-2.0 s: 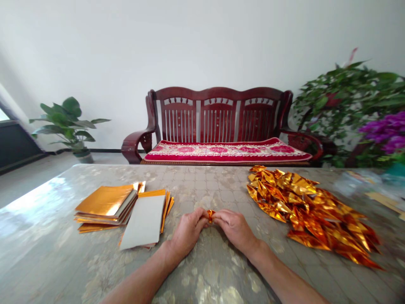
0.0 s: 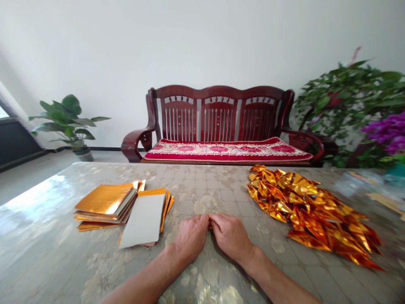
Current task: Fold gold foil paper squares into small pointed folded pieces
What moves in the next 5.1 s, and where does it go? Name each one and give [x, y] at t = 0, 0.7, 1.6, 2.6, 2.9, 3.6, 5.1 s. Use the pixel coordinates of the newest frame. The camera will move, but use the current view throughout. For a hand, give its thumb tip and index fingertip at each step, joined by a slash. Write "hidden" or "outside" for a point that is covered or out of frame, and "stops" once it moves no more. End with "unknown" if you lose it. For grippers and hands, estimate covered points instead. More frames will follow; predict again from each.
folded gold foil piece: [209, 223] [209, 221] [205, 215] [206, 214] [207, 213] [208, 206] [279, 192]
left hand: [204, 223]/[206, 227] [202, 222]/[206, 225] [200, 211]/[200, 217] [197, 210]/[202, 213] [196, 209]/[201, 213] [195, 202]/[201, 202] [198, 212]/[204, 212]
right hand: [214, 220]/[210, 225] [215, 219]/[208, 222] [214, 214]/[209, 211] [218, 214]/[207, 210] [221, 212]/[208, 208] [222, 211]/[214, 211] [282, 189]/[276, 186]

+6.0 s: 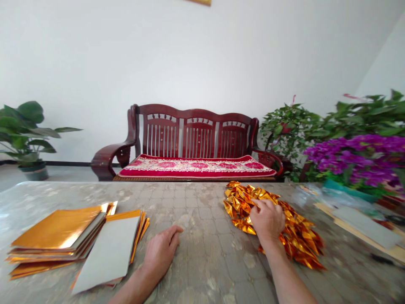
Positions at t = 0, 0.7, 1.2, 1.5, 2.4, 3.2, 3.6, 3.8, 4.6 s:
gold foil sheet with pale backing: [109, 253] [109, 253] [117, 250] [119, 252] [121, 248] [158, 245] [170, 253] [167, 240] [172, 236]
left hand: [175, 234]/[181, 233] [153, 211]/[157, 209] [114, 254]/[122, 240] [115, 242]/[117, 247] [119, 242]/[116, 251] [165, 239]/[163, 245] [175, 242]/[175, 247] [173, 247]/[175, 244] [176, 248]/[183, 236]
right hand: [258, 206]/[253, 200] [206, 231]/[198, 233] [204, 232]/[197, 235] [204, 232]/[197, 235] [204, 232]/[197, 236] [204, 237]/[192, 217] [196, 240]/[186, 232] [188, 257]/[181, 244] [195, 233]/[190, 237]

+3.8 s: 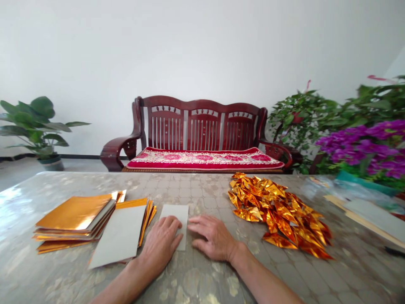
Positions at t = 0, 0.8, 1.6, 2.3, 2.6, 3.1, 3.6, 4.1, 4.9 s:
gold foil sheet with pale backing: [173, 225] [179, 223] [179, 221] [179, 221] [179, 221] [179, 221] [179, 221] [179, 221] [184, 224]
folded gold foil piece: hidden hidden [234, 181] [227, 176] [222, 181] [226, 182] [220, 189] [224, 184] [224, 184]
left hand: [180, 233]/[181, 230] [182, 233]/[188, 223] [181, 233]/[189, 224] [181, 233]/[189, 223] [181, 233]/[189, 223] [181, 232]/[189, 224] [182, 232]/[189, 224] [181, 233]/[189, 224] [176, 229]/[186, 218]
right hand: [194, 242]/[187, 230] [200, 221]/[196, 224] [237, 179]/[234, 182] [232, 175]/[228, 176] [227, 180]/[223, 180] [232, 181]/[229, 181] [228, 185]/[223, 187] [226, 191]/[221, 190] [206, 229]/[196, 220]

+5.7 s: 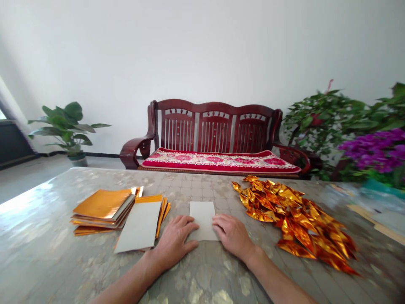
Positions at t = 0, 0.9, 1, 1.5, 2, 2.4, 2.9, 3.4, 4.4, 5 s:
left hand: [195, 242]/[199, 228] [191, 223]/[192, 229] [190, 223]/[191, 229] [192, 227]/[196, 230] [196, 230]/[201, 218] [191, 225]/[196, 226] [197, 229]/[197, 236] [193, 225]/[192, 231] [192, 225]/[186, 232] [192, 226]/[187, 232]
right hand: [215, 227]/[211, 227] [212, 229]/[208, 225] [212, 228]/[208, 225] [210, 235]/[206, 230] [218, 229]/[215, 232] [216, 226]/[216, 230] [212, 231]/[211, 234] [214, 226]/[212, 229] stops

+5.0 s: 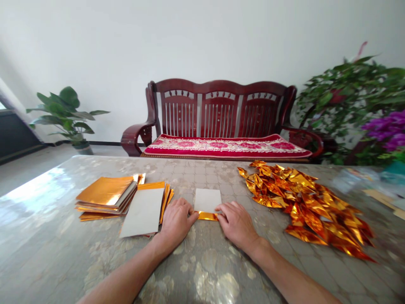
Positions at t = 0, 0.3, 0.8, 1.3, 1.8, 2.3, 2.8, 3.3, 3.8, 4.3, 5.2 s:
left hand: [196, 212]/[191, 218] [195, 213]/[191, 218] [194, 215]/[192, 218] [195, 211]/[191, 218] [195, 213]/[191, 218] [204, 220]/[211, 220] [201, 226]/[209, 215] [192, 226]/[200, 214] [190, 227]/[194, 224] [198, 230]/[200, 233] [200, 208]/[199, 210]
right hand: [220, 214]/[216, 212] [220, 214]/[216, 211] [223, 214]/[216, 209] [222, 215]/[215, 209] [221, 215]/[215, 208] [222, 215]/[216, 207] [217, 218]/[212, 215] [214, 226]/[209, 213] [225, 214]/[224, 217] [226, 213]/[226, 213] [214, 218]/[214, 200]

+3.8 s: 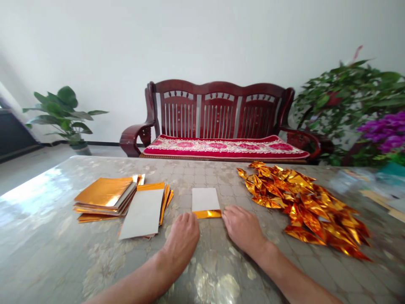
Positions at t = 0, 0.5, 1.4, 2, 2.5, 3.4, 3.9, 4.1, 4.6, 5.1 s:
gold foil sheet with pale backing: [206, 203] [210, 210] [208, 210] [208, 206] [214, 204] [209, 204] stops
left hand: [190, 228]/[194, 225] [198, 231]/[200, 234] [200, 209]/[199, 210] [204, 216]/[208, 204] [205, 218]/[207, 215] [199, 208]/[200, 207] stops
right hand: [225, 214]/[223, 217] [225, 213]/[226, 214] [214, 218]/[214, 200] [222, 209]/[218, 209] [215, 217]/[214, 220] [220, 210]/[217, 213] stops

